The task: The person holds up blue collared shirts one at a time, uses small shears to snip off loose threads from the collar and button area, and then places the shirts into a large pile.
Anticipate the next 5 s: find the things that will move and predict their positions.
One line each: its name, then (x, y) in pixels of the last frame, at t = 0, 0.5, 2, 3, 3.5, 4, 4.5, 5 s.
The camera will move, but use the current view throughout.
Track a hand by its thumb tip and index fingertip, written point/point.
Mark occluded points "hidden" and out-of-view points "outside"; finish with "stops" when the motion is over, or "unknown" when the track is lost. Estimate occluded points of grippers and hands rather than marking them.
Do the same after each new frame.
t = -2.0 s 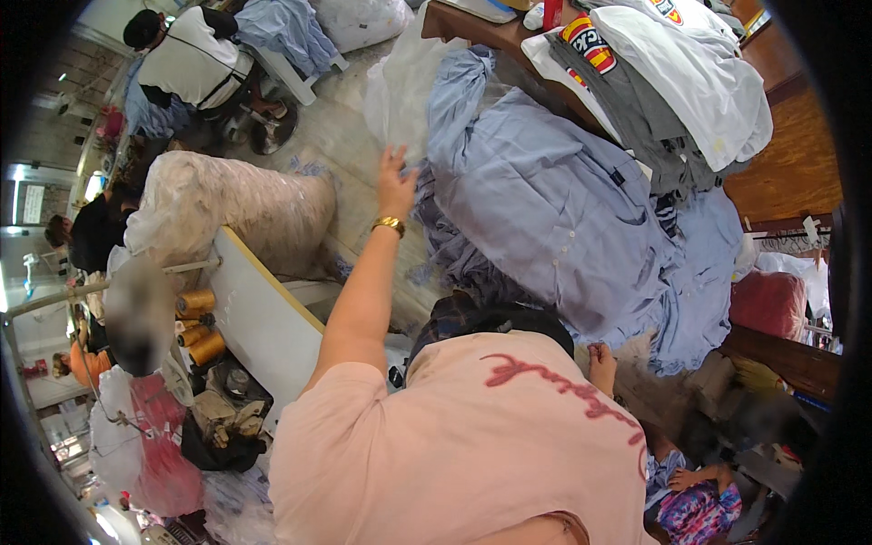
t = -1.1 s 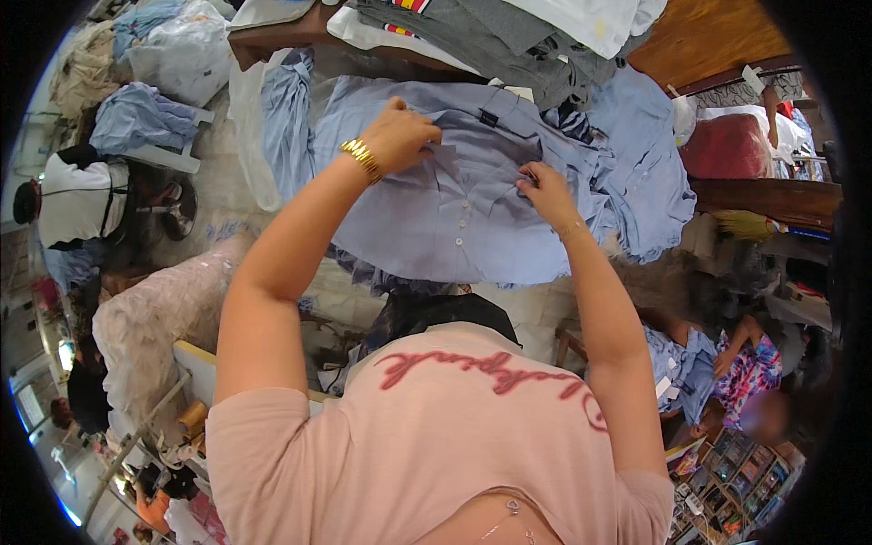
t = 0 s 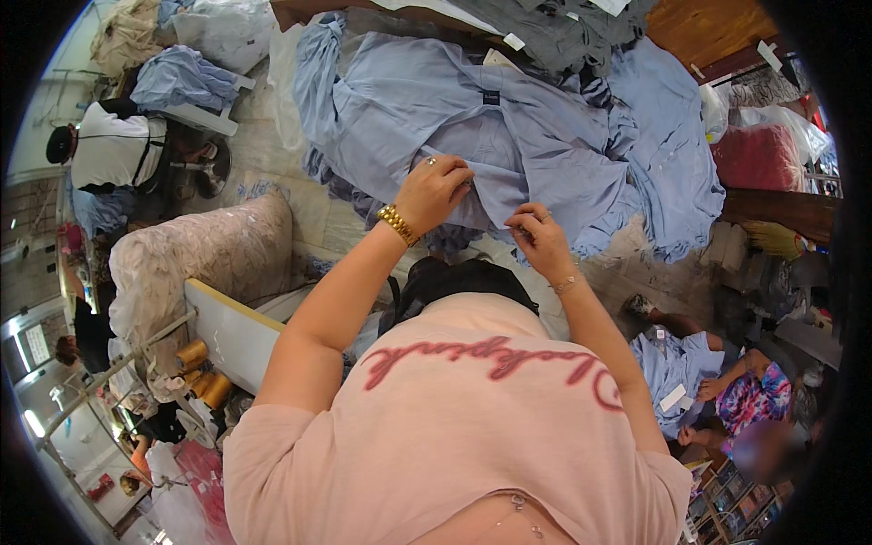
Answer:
light blue collared shirt: (466, 147) (468, 147) (475, 137) (469, 139) (463, 121) (459, 117) stops
small metal thread shears: (525, 234) (529, 237) (513, 166) (512, 176) (534, 177) (474, 197) (476, 200) (499, 191)
left hand: (468, 187)/(468, 179) (459, 181)/(456, 177) (474, 181)/(473, 172) (473, 171)/(474, 168) (479, 153)/(485, 150) (478, 160)/(489, 144) (477, 164)/(488, 145) (480, 164)/(499, 140)
right hand: (514, 231)/(513, 225) (518, 230)/(517, 226) (494, 166)/(495, 170) (495, 179)/(500, 173) (518, 162)/(525, 159) (489, 176)/(468, 173) (489, 177)/(470, 177) (515, 172)/(493, 173)

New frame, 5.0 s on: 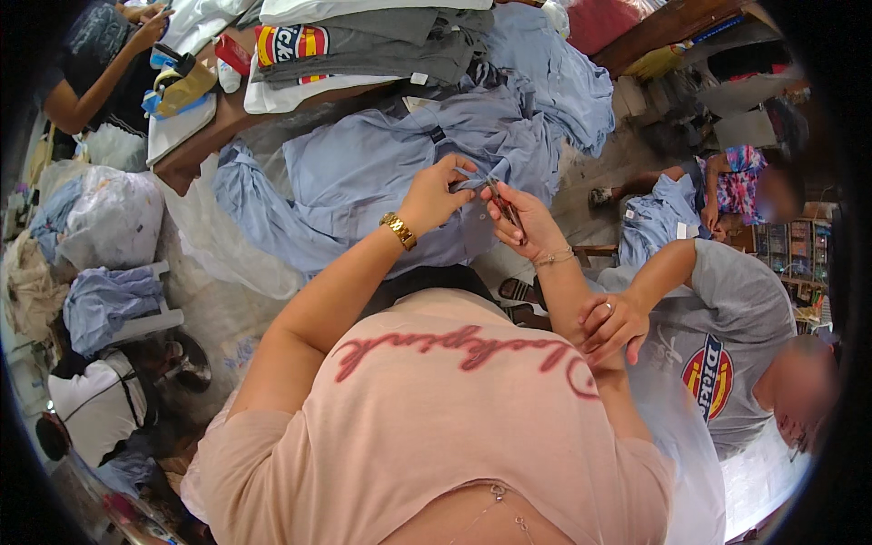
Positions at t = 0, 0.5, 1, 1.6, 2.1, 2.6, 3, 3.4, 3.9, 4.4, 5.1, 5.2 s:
light blue collared shirt: (411, 166) (434, 170) (448, 159) (481, 151) (489, 160) (490, 169) (476, 184) (446, 176) (440, 164) (439, 168) (446, 174) (446, 174)
small metal thread shears: (503, 206) (536, 135) (480, 169) (556, 143) (566, 120) (545, 142) (513, 170) (498, 167) (508, 172) (503, 183) (515, 186) (522, 176)
left hand: (470, 195)/(469, 168) (452, 199)/(441, 183) (464, 192)/(447, 177) (461, 191)/(454, 185) (455, 196)/(443, 187) (476, 183)/(450, 182) (487, 194)/(462, 184) (476, 186)/(451, 168) (484, 187)/(464, 166) (497, 195)/(476, 172) (502, 203)/(481, 181) (502, 204)/(482, 181)
right hand: (503, 184)/(489, 196) (524, 124)/(512, 134) (471, 183)/(472, 186) (551, 154)/(554, 158) (561, 131)/(566, 134) (545, 155)/(542, 157) (509, 180)/(499, 175) (488, 178)/(487, 175) (510, 180)/(505, 162) (516, 186)/(505, 174) (501, 198)/(502, 191) (508, 201)/(506, 198)

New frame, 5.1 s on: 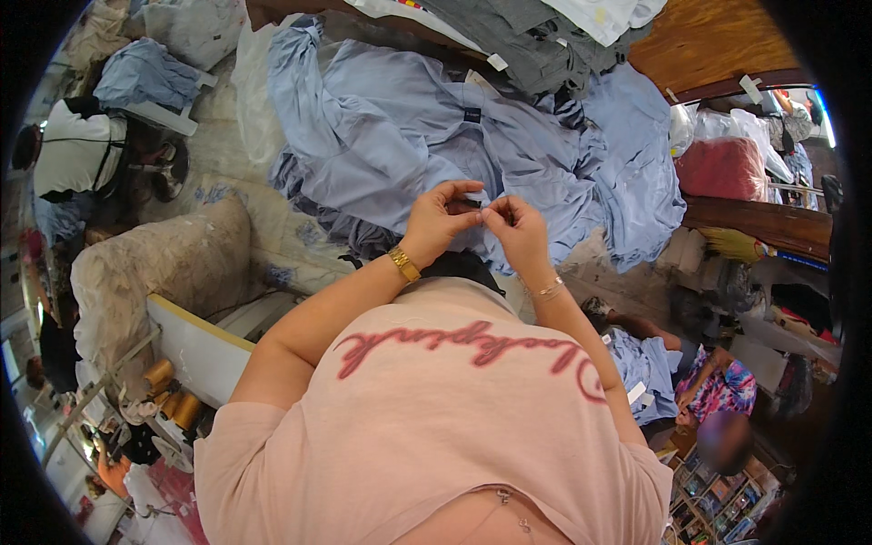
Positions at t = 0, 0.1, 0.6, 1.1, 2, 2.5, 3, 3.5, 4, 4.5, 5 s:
light blue collared shirt: (452, 157) (452, 157) (454, 156) (453, 157) (451, 159) (454, 160) (455, 163) (456, 166) (462, 183) (457, 182) (460, 173)
small metal thread shears: (507, 215) (519, 211) (501, 217) (512, 209) (503, 223) (494, 252) (505, 223) (491, 206) (528, 184) (529, 195) (523, 239)
left hand: (481, 219)/(480, 187) (480, 220)/(480, 188) (481, 221)/(480, 186) (480, 223)/(479, 189) (467, 202)/(470, 193) (469, 203)/(472, 194) (474, 204)/(480, 191) (477, 173)/(470, 166) (487, 166)/(481, 155) (475, 176)/(472, 172) (456, 203)/(457, 200)
right hand: (484, 215)/(491, 211) (487, 221)/(489, 220) (508, 226)/(513, 214) (500, 214)/(508, 203) (485, 217)/(495, 210) (472, 253)/(477, 247) (493, 213)/(498, 209) (490, 195)/(498, 189) (514, 187)/(507, 180) (514, 193)/(509, 185) (511, 226)/(511, 221)

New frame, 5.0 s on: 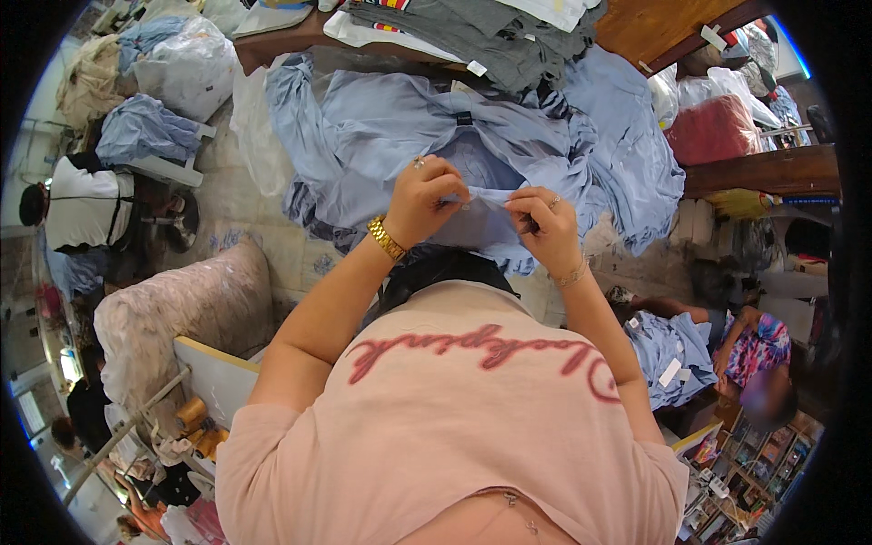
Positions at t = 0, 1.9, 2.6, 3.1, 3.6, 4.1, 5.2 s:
light blue collared shirt: (461, 170) (448, 157) (453, 156) (454, 152) (456, 153) (448, 148) (447, 151)
small metal thread shears: (530, 222) (506, 197) (512, 163) (516, 187) (510, 181) (495, 176) (510, 183)
left hand: (462, 200)/(462, 195) (478, 189)/(474, 183) (456, 177)/(452, 170) (450, 182)/(441, 180) (457, 186)/(441, 176) (460, 167)/(457, 145) (481, 180)/(484, 161)
right hand: (517, 212)/(515, 206) (489, 180)/(494, 180) (491, 157)/(489, 160) (494, 174)/(508, 178) (493, 157)/(503, 148) (481, 168)/(484, 160) (495, 173)/(501, 170)

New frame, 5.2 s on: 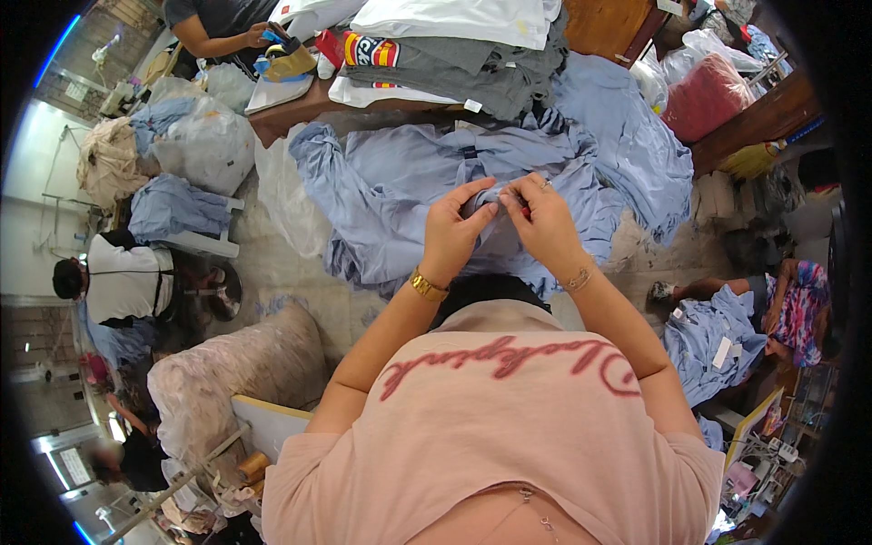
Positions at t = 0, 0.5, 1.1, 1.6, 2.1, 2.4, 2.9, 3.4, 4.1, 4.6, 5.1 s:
small metal thread shears: (520, 204) (530, 191) (539, 238) (539, 234) (536, 235) (535, 236) (535, 241) (534, 240) (531, 210) (511, 201) hidden
left hand: (496, 208)/(494, 190) (498, 201)/(493, 190) (491, 205)/(488, 190) (499, 208)/(493, 186) (498, 212)/(492, 190) (498, 216)/(493, 191) (499, 219)/(495, 193) (496, 215)/(492, 191) (494, 213)/(489, 194) (483, 220)/(482, 204) (479, 213)/(478, 198)
right hand: (506, 199)/(510, 194) (507, 196)/(507, 199) (527, 199)/(508, 220) (518, 202)/(508, 227) (517, 204)/(508, 231) (514, 207)/(514, 235) (515, 212)/(516, 238) (513, 211)/(515, 239) (515, 211)/(517, 207) (498, 208)/(501, 205) (508, 217)/(503, 218)

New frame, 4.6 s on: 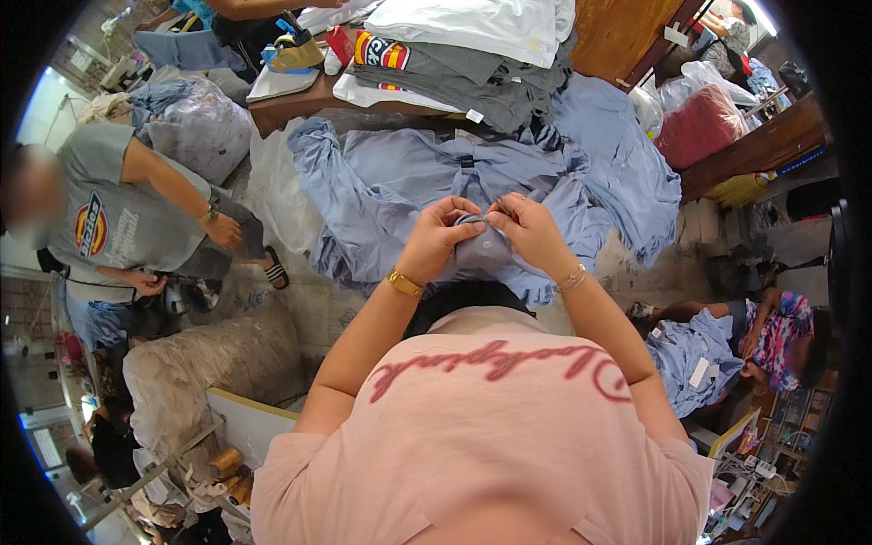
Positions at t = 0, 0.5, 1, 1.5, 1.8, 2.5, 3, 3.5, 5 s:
light blue collared shirt: (456, 196) (455, 198) (459, 199) (470, 195) (475, 196) (474, 193) (482, 196) (484, 197) (476, 198)
left hand: (479, 227)/(478, 212) (475, 220)/(474, 205) (482, 219)/(483, 206) (507, 211)/(508, 197) (506, 210)/(505, 197) (508, 202)/(502, 190) (511, 197)/(504, 183) (500, 196)/(491, 185) (503, 195)/(494, 185)
right hand: (494, 217)/(497, 215) (504, 226)/(498, 227) (507, 219)/(500, 222) (525, 208)/(524, 217) (523, 206)/(523, 215) (523, 191)/(520, 204) (526, 183)/(523, 193) (522, 185)/(519, 188) (519, 183)/(517, 197)

